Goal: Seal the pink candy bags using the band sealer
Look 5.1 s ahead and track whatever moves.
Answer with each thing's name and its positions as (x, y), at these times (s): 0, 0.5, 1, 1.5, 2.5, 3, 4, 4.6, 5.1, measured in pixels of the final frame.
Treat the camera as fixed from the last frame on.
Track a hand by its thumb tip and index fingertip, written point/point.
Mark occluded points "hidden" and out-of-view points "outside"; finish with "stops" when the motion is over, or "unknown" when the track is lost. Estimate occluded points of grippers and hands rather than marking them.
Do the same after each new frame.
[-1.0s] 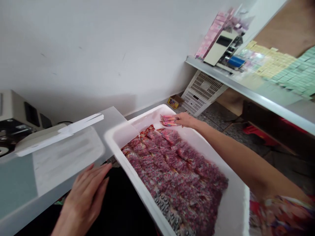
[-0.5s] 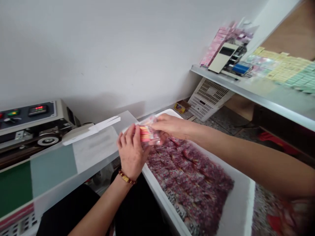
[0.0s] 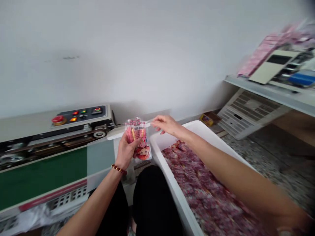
first bunch of pink candy bags: (138, 139) (127, 142) (120, 144) (125, 143) (125, 145) (127, 145) (126, 145) (129, 144) (132, 143)
pink candy bag: hidden hidden hidden hidden hidden (97, 153) outside hidden hidden
pink candy bag: hidden hidden hidden hidden hidden hidden (96, 153) (20, 177) (20, 177)
left hand: (142, 137)/(137, 132) (123, 139)/(114, 130) (115, 150)/(115, 139) (120, 149)/(119, 139) (109, 149)/(111, 142) (100, 152)/(100, 146) (101, 152)/(103, 144) (115, 150)/(114, 140) (114, 154)/(113, 143)
right hand: (148, 124)/(150, 125) (128, 134)/(131, 131) (120, 142)/(116, 136) (131, 139)/(127, 134) (115, 141)/(109, 141) (122, 141)/(117, 139) (123, 143)/(117, 139) (120, 143)/(113, 138) (117, 137)/(113, 136)

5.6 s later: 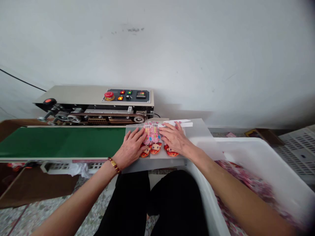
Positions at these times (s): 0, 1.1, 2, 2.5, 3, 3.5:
pink candy bag: (146, 142) (147, 144) (124, 135) (77, 137) (77, 137) hidden
pink candy bag: (156, 139) (157, 142) (156, 142) (146, 139) (102, 138) (102, 138)
pink candy bag: hidden hidden hidden hidden (159, 141) (142, 138)
left hand: (147, 146)/(148, 134) (149, 149)/(153, 136) (127, 136)/(130, 130) (147, 141)/(150, 131) (155, 142)/(157, 134) (143, 141)/(145, 129)
right hand: (163, 136)/(157, 136) (153, 130)/(147, 131) (161, 136)/(155, 133) (176, 137)/(171, 134) (160, 132)/(157, 129) (165, 143)/(158, 139)

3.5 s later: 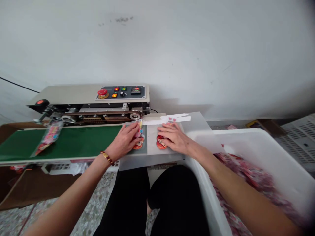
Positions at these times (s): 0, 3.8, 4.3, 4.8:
second bunch of pink candy bags: hidden hidden (284, 174) (217, 145)
left hand: (139, 138)/(141, 126) (168, 169)/(184, 162) (253, 191)/(275, 167) (230, 155)/(218, 147)
right hand: (162, 139)/(155, 136) (237, 155)/(231, 152) (293, 174)/(288, 177) (264, 144)/(246, 146)

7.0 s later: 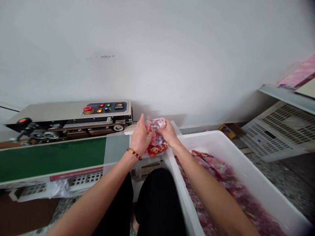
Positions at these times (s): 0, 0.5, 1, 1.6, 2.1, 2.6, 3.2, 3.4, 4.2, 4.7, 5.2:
second bunch of pink candy bags: (156, 138) (154, 139) (155, 140) (172, 135) (157, 138) (155, 139) (152, 142) (153, 141) (155, 141) stops
pink candy bag: hidden hidden hidden hidden hidden hidden hidden hidden (127, 146) (108, 146) (56, 153)
left hand: (149, 130)/(142, 115) (148, 135)/(154, 134) (154, 140)/(153, 136) (158, 141)/(155, 133) (153, 146)/(150, 135) (143, 142)/(146, 133) (135, 146)/(137, 135) (132, 143)/(132, 133) (128, 142)/(133, 137) (110, 142)/(116, 137) (133, 147)/(135, 136)
right hand: (156, 130)/(161, 121) (153, 131)/(156, 127) (153, 134)/(158, 125) (168, 127)/(166, 117) (154, 124)/(154, 118) (152, 127)/(152, 123) (141, 134)/(140, 133) (138, 136)/(136, 136) (136, 138)/(135, 138) (135, 136)/(134, 141) (137, 134)/(134, 136)

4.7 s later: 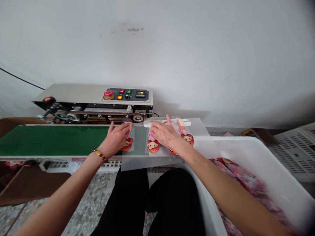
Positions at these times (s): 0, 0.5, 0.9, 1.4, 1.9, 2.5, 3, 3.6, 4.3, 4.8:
pink candy bag: (127, 137) (78, 137) (78, 137) hidden hidden hidden hidden hidden hidden hidden
pink candy bag: (154, 139) (151, 138) (140, 136) (92, 136) (92, 136) hidden hidden hidden hidden hidden
pink candy bag: hidden hidden hidden (153, 138) (153, 138) (152, 138) (121, 136) (59, 137) hidden hidden
pink candy bag: hidden hidden hidden hidden hidden hidden (151, 138) (143, 137) (78, 137) (78, 137)
pink candy bag: hidden hidden hidden hidden hidden hidden hidden hidden (148, 138) (117, 136)
left hand: (130, 133)/(135, 128) (152, 141)/(156, 130) (142, 139)/(144, 127) (150, 137)/(153, 129) (154, 139)/(156, 130) (153, 139)/(155, 129) (125, 135)/(129, 128) (146, 138)/(148, 127) (150, 140)/(153, 131) (121, 136)/(125, 127)
right hand: (156, 130)/(153, 135) (159, 128)/(154, 129) (171, 130)/(165, 130) (159, 130)/(155, 131) (156, 121)/(152, 124) (169, 122)/(162, 122) (153, 133)/(150, 131) (171, 134)/(166, 132) (168, 132)/(163, 129) (146, 137)/(144, 134)

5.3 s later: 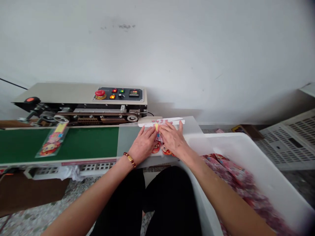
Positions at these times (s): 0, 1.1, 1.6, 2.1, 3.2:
pink candy bag: (156, 138) (101, 135) (45, 140) (45, 140) hidden
pink candy bag: hidden (147, 137) (136, 138) (89, 139) hidden
pink candy bag: hidden hidden hidden (145, 139) (52, 140)
left hand: (155, 140)/(158, 131) (122, 136)/(125, 130) (137, 138)/(140, 130) (139, 138)/(142, 130) (141, 140)/(144, 132)
right hand: (163, 133)/(156, 133) (147, 134)/(146, 132) (163, 135)/(159, 130) (149, 132)/(143, 127) (169, 136)/(165, 129)

